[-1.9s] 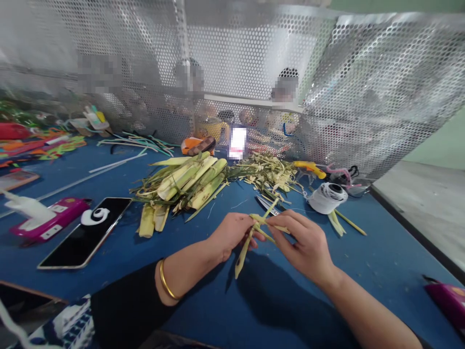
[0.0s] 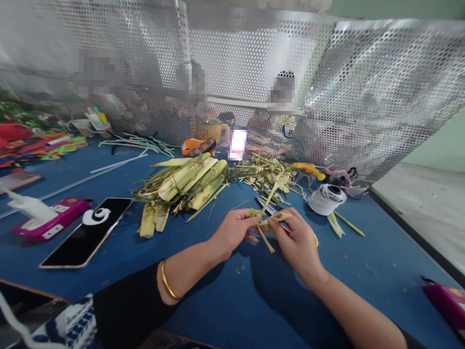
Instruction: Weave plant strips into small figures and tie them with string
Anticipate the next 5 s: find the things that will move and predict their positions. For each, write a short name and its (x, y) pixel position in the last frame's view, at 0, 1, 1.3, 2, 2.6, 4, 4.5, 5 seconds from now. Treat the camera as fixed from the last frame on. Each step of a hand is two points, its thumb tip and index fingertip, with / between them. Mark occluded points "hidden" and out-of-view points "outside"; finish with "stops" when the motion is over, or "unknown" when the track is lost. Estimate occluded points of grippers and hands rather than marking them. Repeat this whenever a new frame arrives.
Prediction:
woven green plant strips: (262, 220) (252, 219) (264, 223) (260, 218) (259, 216) (262, 224) (269, 240) (277, 245)
left hand: (267, 220)/(270, 221) (258, 221)/(256, 218) (267, 228)/(272, 227) (262, 222)/(261, 218) (260, 219)/(257, 215) (263, 232)/(263, 229) (270, 245)/(272, 246) (284, 258)/(277, 262)
right hand: (271, 220)/(269, 227) (266, 229)/(254, 229) (272, 217)/(271, 224) (267, 226)/(268, 230) (271, 222)/(267, 219) (270, 225)/(273, 237) (266, 224)/(272, 231) (273, 211)/(281, 221)

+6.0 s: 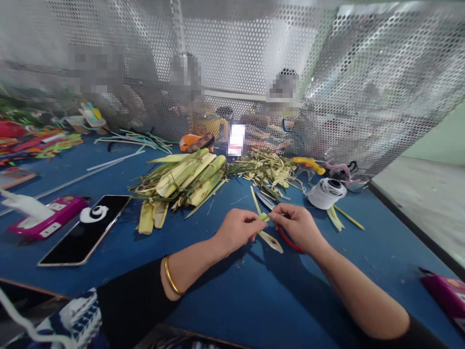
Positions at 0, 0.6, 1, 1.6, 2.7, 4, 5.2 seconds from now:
woven green plant strips: (263, 220) (259, 213) (260, 212) (256, 214) (259, 211) (270, 244) (269, 230)
left hand: (269, 224)/(259, 236) (268, 217)/(259, 226) (272, 222)/(268, 226) (261, 213)/(263, 218) (265, 208)/(260, 217) (278, 238)/(273, 253) (277, 233)/(271, 245)
right hand: (268, 214)/(272, 224) (247, 250)/(244, 243) (254, 241)/(251, 243) (247, 268)/(244, 265) (269, 215)/(275, 234) (262, 222)/(264, 232) (271, 210)/(271, 218)

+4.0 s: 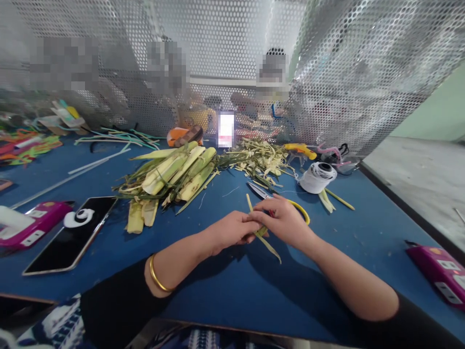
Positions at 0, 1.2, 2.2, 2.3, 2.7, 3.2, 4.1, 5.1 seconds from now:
woven green plant strips: (261, 232) (259, 219) (245, 198) (245, 200) (247, 202) stops
left hand: (268, 226)/(265, 240) (267, 221)/(262, 233) (256, 205)/(253, 208) (256, 204)/(252, 205) (255, 206)/(252, 202) (254, 206)/(250, 203) (254, 202)/(252, 206) (249, 199)/(251, 206)
right hand: (252, 211)/(255, 221) (259, 198)/(261, 207) (247, 215)/(248, 232) (246, 217)/(246, 232) (245, 224)/(246, 240) (255, 209)/(259, 221) (254, 201)/(257, 223) (256, 201)/(253, 203)

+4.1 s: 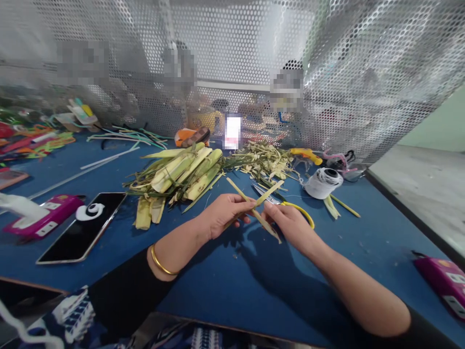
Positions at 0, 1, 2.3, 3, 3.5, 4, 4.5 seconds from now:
left hand: (261, 204)/(258, 208) (255, 201)/(257, 208) (255, 204)/(261, 205) (264, 206)/(263, 210) (262, 215)/(264, 218) (260, 210)/(262, 217) (257, 204)/(258, 205)
right hand: (261, 203)/(263, 225) (263, 203)/(259, 205) (262, 209)/(261, 217) (261, 210)/(256, 215) (264, 203)/(263, 206) (268, 198)/(268, 207) (267, 205)/(264, 208)

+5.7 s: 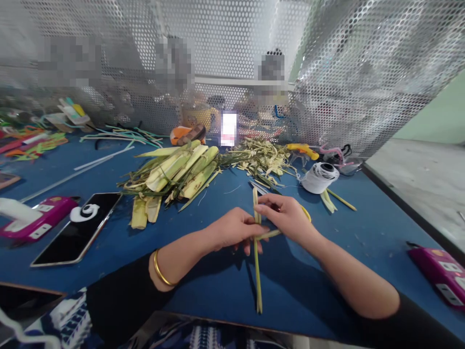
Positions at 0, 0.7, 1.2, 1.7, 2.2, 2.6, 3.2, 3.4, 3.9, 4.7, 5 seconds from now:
woven green plant strips: (257, 236) (252, 210) (250, 203) (242, 193) (231, 180) (227, 180) (226, 178) (224, 180) (226, 180) (242, 199) (257, 232)
red and yellow handled scissors: (265, 192) (265, 192) (265, 192) (273, 200) (274, 191) (257, 210) (254, 211) (254, 209) (256, 210) (274, 206) (264, 192)
left hand: (272, 230)/(268, 244) (255, 204)/(259, 212) (256, 200)/(260, 200) (242, 187)/(249, 190) (234, 179)/(237, 177) (236, 179)/(234, 178) (237, 184)/(234, 176) (237, 184)/(235, 179) (237, 182)/(235, 177) (248, 193)/(250, 198) (274, 225)/(266, 241)
right hand: (255, 205)/(255, 208) (262, 206)/(258, 208) (258, 210)/(258, 218) (283, 210)/(281, 205) (278, 202)/(272, 189) (250, 222)/(253, 201) (249, 219)/(250, 207) (251, 218)/(251, 205) (252, 216)/(252, 209) (277, 207)/(279, 207) (277, 188)/(274, 193)

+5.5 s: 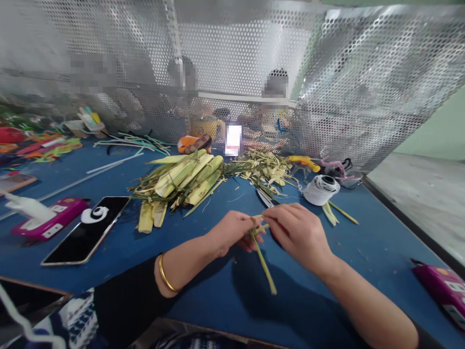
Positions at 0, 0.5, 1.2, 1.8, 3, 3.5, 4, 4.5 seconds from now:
woven green plant strips: (256, 229) (253, 210) (257, 210) (245, 205) (255, 211) (254, 213) (257, 215) (260, 218)
left hand: (268, 217)/(264, 233) (258, 219)/(262, 206) (264, 216)/(263, 210) (249, 205)/(244, 206) (257, 215)/(251, 210) (256, 214)/(251, 210) (259, 213)/(255, 212) (258, 217)/(258, 216)
right hand: (268, 218)/(263, 223) (263, 219)/(262, 225) (261, 219)/(257, 222) (263, 218)/(251, 212) (264, 214)/(268, 215) (262, 213)/(257, 216) (261, 211)/(263, 218) (260, 213)/(261, 218)

